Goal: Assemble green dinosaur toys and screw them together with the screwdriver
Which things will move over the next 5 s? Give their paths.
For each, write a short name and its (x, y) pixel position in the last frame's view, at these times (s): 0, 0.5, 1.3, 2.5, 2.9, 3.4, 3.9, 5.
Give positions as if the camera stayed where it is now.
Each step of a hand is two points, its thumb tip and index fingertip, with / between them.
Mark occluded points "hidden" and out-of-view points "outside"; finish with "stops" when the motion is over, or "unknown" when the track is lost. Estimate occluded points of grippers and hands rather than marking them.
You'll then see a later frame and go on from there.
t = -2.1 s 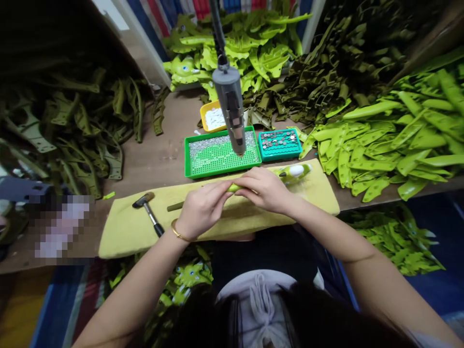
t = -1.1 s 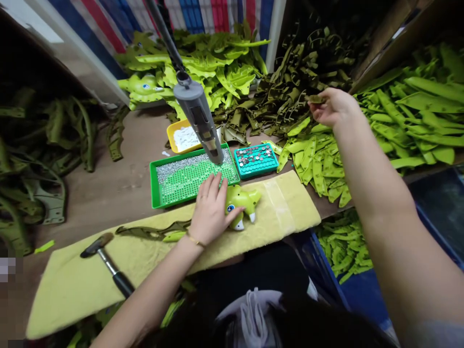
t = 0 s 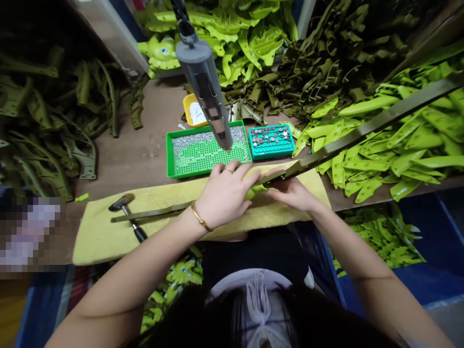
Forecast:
green dinosaur toy body with head: (251, 192) (245, 182) (224, 187) hidden (243, 195) (249, 205) (238, 194) (240, 210)
long olive plastic bow limb: (359, 133) (339, 113) (307, 104) (335, 108) (315, 110) (330, 128) (321, 139) (316, 137)
small olive plastic cover: hidden hidden (257, 171) (272, 170) (270, 160) (282, 170) hidden hidden
lime green tail shell half: hidden hidden hidden hidden (303, 135) (315, 175) (304, 171) (303, 159)
left hand: (251, 197)/(256, 173) (244, 192)/(247, 177) (251, 183)/(252, 165) (273, 184)/(267, 172) (276, 168)/(270, 165) (290, 180)/(283, 175) (289, 185)/(293, 162) (284, 184)/(287, 159)
right hand: (268, 188)/(265, 176) (258, 115)/(255, 106) (258, 177)/(257, 169) unknown

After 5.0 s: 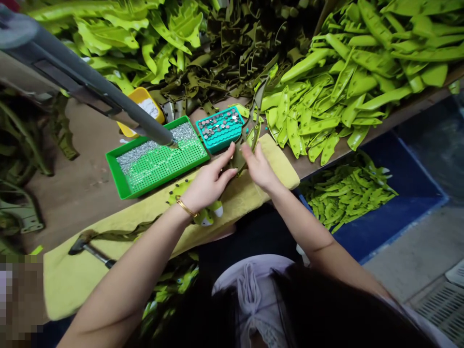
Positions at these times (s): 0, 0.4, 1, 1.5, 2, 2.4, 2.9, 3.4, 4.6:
green dinosaur toy body with head: (199, 211) (187, 198) (202, 205) (188, 214) (189, 214) (174, 204) (165, 205) (165, 202) (162, 197)
long olive plastic bow limb: (254, 111) (258, 109) (257, 117) (240, 157) (248, 144) (250, 143) (250, 132) (254, 140) (244, 145)
lime green tail shell half: (252, 138) (250, 145) (249, 145) (241, 162) hidden hidden hidden hidden hidden
lime green tail shell half: hidden hidden hidden (254, 137) (236, 178) (233, 178) (239, 162) hidden (233, 169)
left hand: (238, 169)/(236, 143) (238, 176)/(238, 148) (245, 169)/(244, 161) (234, 184)/(234, 181) (235, 173)/(235, 180) (236, 185)/(233, 182) (234, 183)/(232, 174) (264, 166)/(251, 163) (228, 191)/(224, 173)
right hand: (243, 145)/(237, 143) (236, 163)/(236, 158) (323, 87)/(335, 76) (254, 145)/(252, 129) (240, 180)/(233, 169) (239, 182)/(230, 170) (229, 176)/(231, 169) (242, 161)/(250, 171) (215, 195)/(224, 200)

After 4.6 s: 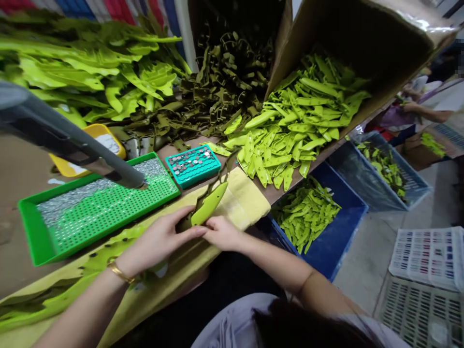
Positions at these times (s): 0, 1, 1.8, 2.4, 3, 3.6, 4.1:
green dinosaur toy body with head: (120, 251) (59, 297) stops
long olive plastic bow limb: (219, 181) (174, 218) (175, 216) (180, 208) (165, 221) (162, 228) (160, 229)
lime green tail shell half: (209, 204) (178, 228) (178, 224) (179, 226) (169, 230) (165, 239) (162, 241)
grey electric screwdriver: (65, 140) (84, 139) (124, 189) (169, 205) (122, 142) (65, 249) (75, 261)
left hand: (206, 228)/(198, 210) (163, 251)/(161, 234) (164, 250)/(162, 234) (164, 249)/(164, 233) (143, 258)/(151, 243) (147, 256)/(149, 248) (146, 256)/(150, 248)
right hand: (189, 236)/(200, 240) (76, 168)/(89, 154) (119, 183)/(122, 163) (164, 227)/(166, 204) (102, 162)/(112, 154) (68, 255)/(70, 215) (85, 270)/(88, 232)

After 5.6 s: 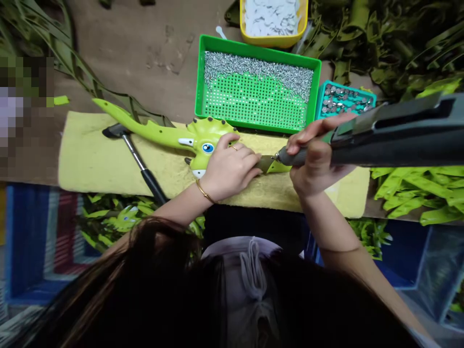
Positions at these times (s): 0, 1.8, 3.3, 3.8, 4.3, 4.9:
green dinosaur toy body with head: (202, 143) (212, 146) (219, 147) (220, 148) (219, 149) (217, 149)
long olive plastic bow limb: (265, 163) (261, 169) (261, 165) (317, 151) (317, 154) (326, 165)
lime green tail shell half: (279, 167) hidden (309, 165) hidden hidden hidden
grey electric screwdriver: (377, 138) hidden (304, 96) outside outside (321, 10)
left hand: (260, 169)/(260, 162) (216, 166)/(203, 164) (224, 168)/(210, 166) (224, 169)/(211, 166) stops

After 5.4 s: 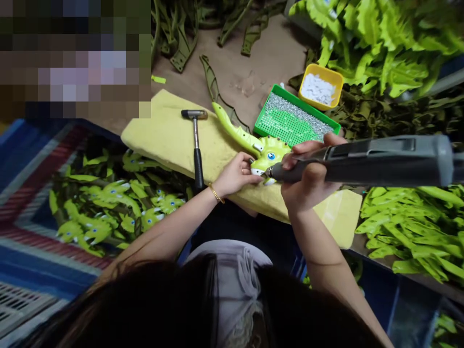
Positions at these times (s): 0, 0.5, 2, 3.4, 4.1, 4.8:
green dinosaur toy body with head: (264, 152) (265, 153) (260, 153) (280, 165) (260, 158) (287, 169)
long olive plastic bow limb: hidden hidden (343, 182) (342, 177) (337, 179) (349, 175)
lime green tail shell half: hidden hidden (325, 188) (340, 185) (336, 186) (349, 184)
grey electric screwdriver: (366, 161) (332, 178) (350, 116) (366, 110) (334, 141) (359, 108)
left hand: (263, 180)/(253, 161) (265, 179)/(255, 165) (244, 138)/(238, 136) (257, 148)/(245, 143) (257, 149)/(244, 144) (255, 144)/(245, 144)
right hand: (319, 162)/(336, 134) (284, 179)/(301, 147) (295, 125)/(299, 112) (340, 100)/(343, 83) (279, 143)/(289, 121) (328, 101)/(329, 101)

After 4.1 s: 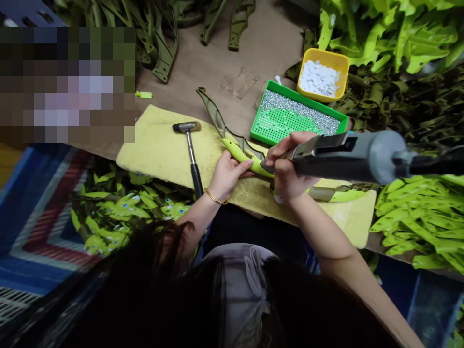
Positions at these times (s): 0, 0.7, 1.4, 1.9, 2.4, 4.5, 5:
green dinosaur toy body with head: (261, 167) (292, 177) (285, 177) (285, 175) (283, 177) (202, 205) (131, 199)
long olive plastic bow limb: (348, 188) (362, 183) (351, 189) (352, 185) hidden (318, 206) (144, 96)
small olive plastic cover: (321, 194) hidden hidden hidden hidden (256, 210) (144, 118)
lime green tail shell half: (347, 196) (362, 193) (355, 196) (354, 193) hidden hidden outside
grey electric screwdriver: (344, 157) (372, 102) (372, 67) (354, 80) (345, 85) outside outside
left hand: (256, 160)/(242, 153) (254, 155)/(244, 153) (251, 157)/(241, 152) (251, 156)/(241, 152) (252, 156)/(242, 152) (127, 213)/(167, 200) (152, 251)/(140, 230)
right hand: (279, 165)/(288, 135) (334, 99)/(334, 98) (322, 69)/(330, 63) (318, 75)/(317, 77) (313, 79)/(314, 81) unknown

